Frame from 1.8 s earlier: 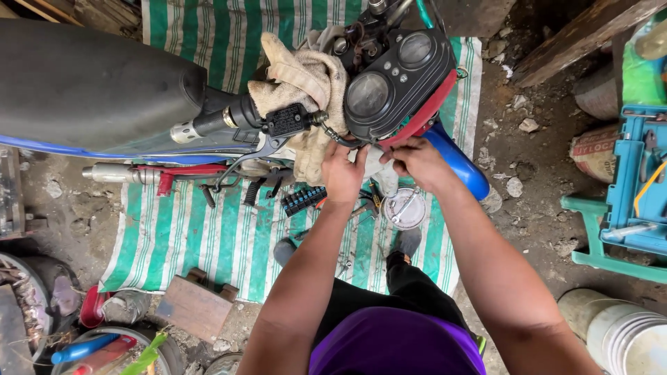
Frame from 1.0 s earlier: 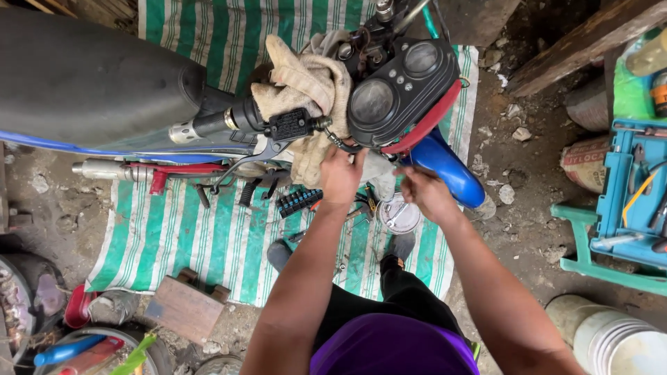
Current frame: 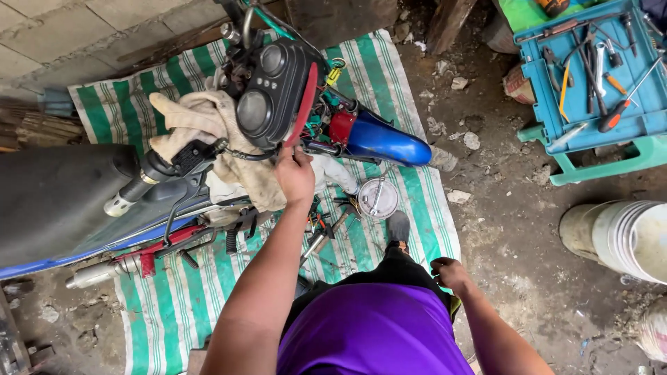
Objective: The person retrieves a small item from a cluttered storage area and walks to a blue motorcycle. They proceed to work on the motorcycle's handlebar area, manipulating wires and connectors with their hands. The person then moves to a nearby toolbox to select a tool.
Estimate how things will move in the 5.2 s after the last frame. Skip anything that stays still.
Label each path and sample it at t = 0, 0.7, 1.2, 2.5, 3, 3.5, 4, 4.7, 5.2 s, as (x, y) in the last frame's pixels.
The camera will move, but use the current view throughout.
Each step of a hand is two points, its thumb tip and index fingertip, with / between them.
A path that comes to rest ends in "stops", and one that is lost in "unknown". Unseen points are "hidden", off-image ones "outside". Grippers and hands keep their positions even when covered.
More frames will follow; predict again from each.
motorcycle handlebar with black gauge cluster: (269, 89) (269, 89) (269, 89) (268, 93) (279, 77) stops
green-taped wiring harness: (318, 65) (318, 65) (318, 65) (318, 65) (318, 65) (332, 71) (338, 73) stops
yellow wire connector: (333, 76) (333, 76) (333, 76) (333, 76) (333, 76) (340, 81) (343, 77) (351, 63) (347, 65)
left hand: (294, 149)/(297, 139) (294, 283)/(295, 279) (298, 282)/(297, 279) (124, 162)/(137, 182) (197, 150)/(180, 146) (352, 126)/(347, 120) (341, 112)/(334, 101) (353, 99)/(352, 88) (346, 103)/(330, 85)
right hand: (429, 262)/(430, 261) (321, 136)/(320, 135) (319, 139)/(319, 128) (441, 236)/(440, 236) (363, 84)/(358, 68) (346, 87)/(339, 73) (343, 92)/(340, 83) (354, 86)/(335, 67) (354, 57)/(350, 52)

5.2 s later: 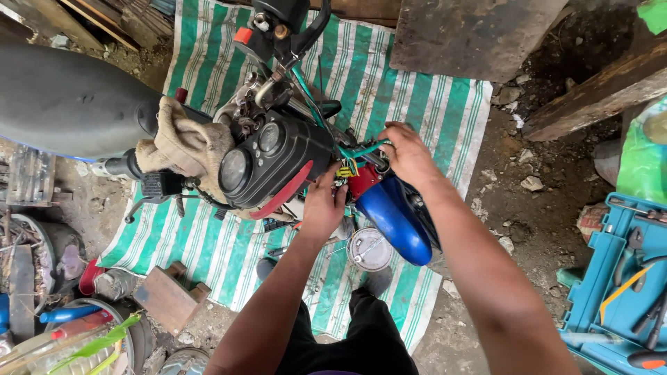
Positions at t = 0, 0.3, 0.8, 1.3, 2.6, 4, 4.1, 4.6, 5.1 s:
green-taped wiring harness: (352, 153) (355, 160) (355, 166) (354, 162) (350, 157) (342, 165) (342, 167) (347, 157) (345, 160)
left hand: (345, 186)/(340, 160) (344, 177)/(344, 161) (341, 166)/(335, 156) (330, 168)/(318, 157) (350, 175)/(340, 163) (325, 189)/(328, 185) (320, 187)/(324, 187) (344, 178)/(350, 159) (330, 204)/(325, 178)
right hand: (380, 146)/(378, 140) (395, 168)/(395, 162) (403, 185)/(396, 174) (410, 185)/(409, 174) (383, 168)/(379, 165) (333, 225)/(350, 184) (332, 227)/(349, 187) (351, 200)/(353, 171) (353, 213)/(358, 190)

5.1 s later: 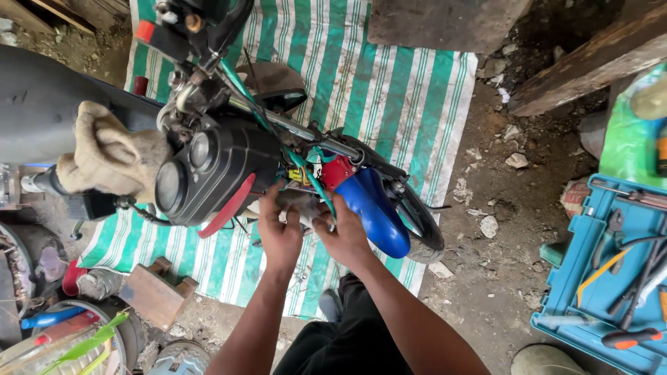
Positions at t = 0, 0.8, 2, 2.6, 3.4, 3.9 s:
green-taped wiring harness: (302, 165) (318, 168) (329, 148) (329, 140) (303, 143) (309, 139)
yellow wire connector: (296, 175) (296, 175) (299, 162) (294, 157) (292, 162) (290, 163)
left hand: (292, 209)/(285, 182) (312, 323)/(313, 311) (317, 165)/(316, 165) (310, 168)/(302, 172) (314, 168)/(311, 165) (297, 178)/(296, 171)
right hand: (317, 219)/(322, 193) (367, 209)/(371, 192) (373, 133)/(365, 134) (372, 109)/(365, 116) (315, 150)/(319, 146) (321, 134)/(313, 138)

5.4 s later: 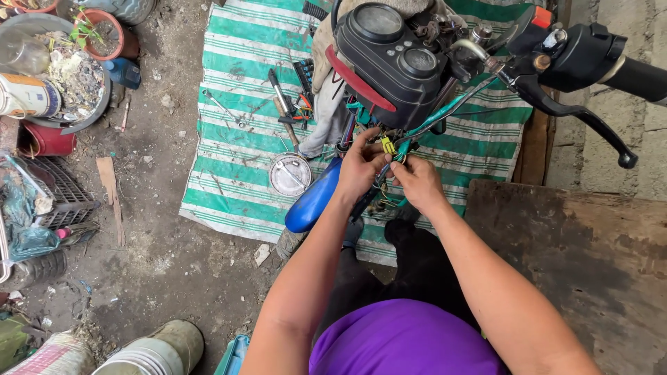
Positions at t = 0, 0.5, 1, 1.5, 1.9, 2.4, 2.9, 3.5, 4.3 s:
green-taped wiring harness: (402, 152) (405, 149) (404, 149) (407, 147) (406, 149) (406, 150) (410, 152) (407, 153) (406, 167)
yellow wire connector: (388, 146) (386, 146) (385, 144) (386, 142) (386, 143) (386, 145) (391, 149) (364, 134) (383, 146)
left hand: (391, 155)/(380, 132) (387, 158)/(382, 133) (380, 147)/(377, 136) (385, 146)/(391, 140) (385, 151)/(391, 143) (387, 152)/(392, 149) (389, 152)/(396, 150) (357, 132)/(371, 139) (407, 183)/(403, 170)
right hand: (396, 162)/(391, 174) (392, 154)/(399, 170) (395, 154)/(393, 164) (388, 149)/(387, 173) (393, 152)/(394, 170) (393, 154)/(395, 173) (396, 157)/(398, 171) (398, 164)/(399, 176) (408, 185)/(406, 167)

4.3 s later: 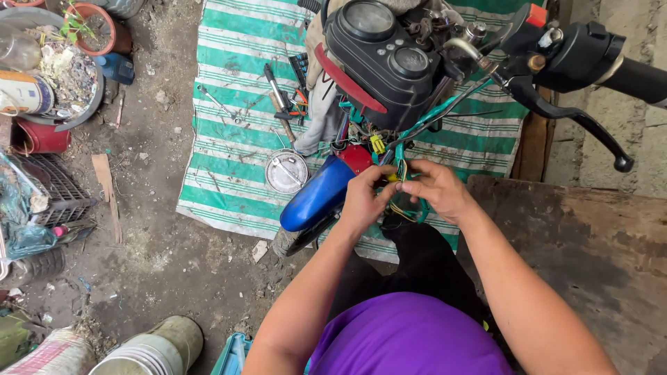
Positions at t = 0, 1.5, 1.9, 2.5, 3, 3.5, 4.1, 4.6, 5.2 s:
green-taped wiring harness: (400, 167) (441, 172) (450, 175) (440, 174) (421, 149) (417, 145) (417, 138) (409, 137) (405, 135)
left hand: (400, 184)/(397, 170) (400, 195)/(405, 178) (411, 162)/(404, 158) (428, 159)/(424, 143) (388, 168)/(392, 153) (369, 166)/(370, 158) (395, 158)/(397, 149) (383, 146)/(373, 149) (372, 150)/(375, 144)
right hand: (402, 186)/(400, 166) (447, 212)/(443, 205) (451, 207)/(452, 200) (435, 207)/(443, 202) (415, 159)/(414, 153) (412, 145)/(406, 139) (403, 137)/(405, 140) (393, 138)/(394, 135) (393, 137)/(397, 133)

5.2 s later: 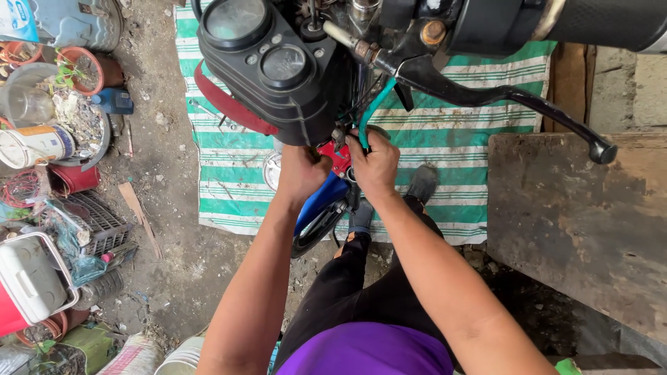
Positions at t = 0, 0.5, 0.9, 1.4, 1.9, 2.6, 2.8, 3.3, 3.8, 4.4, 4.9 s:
green-taped wiring harness: (363, 129) (373, 114) (366, 111) (389, 165) (408, 184) (398, 184) (399, 186) (395, 184) (426, 189) (409, 171) (405, 181)
left hand: (321, 158)/(323, 151) (322, 144)/(325, 144) (321, 152)/(328, 147) (317, 190)/(317, 169) (324, 196)/(323, 178) (359, 235)/(363, 213) (380, 253)/(378, 206) (371, 225)/(378, 205) (360, 293)/(372, 271) (374, 262)/(386, 246) (369, 258)/(394, 258)
right hand: (350, 134)/(353, 129) (351, 125)/(378, 123) (347, 128)/(372, 118) (378, 192)/(378, 181) (406, 230)/(408, 200) (407, 231)/(400, 203) (410, 239)/(402, 210) (405, 244)/(396, 229) (423, 239)/(415, 226) (403, 268)/(399, 257) (412, 281)/(386, 261)

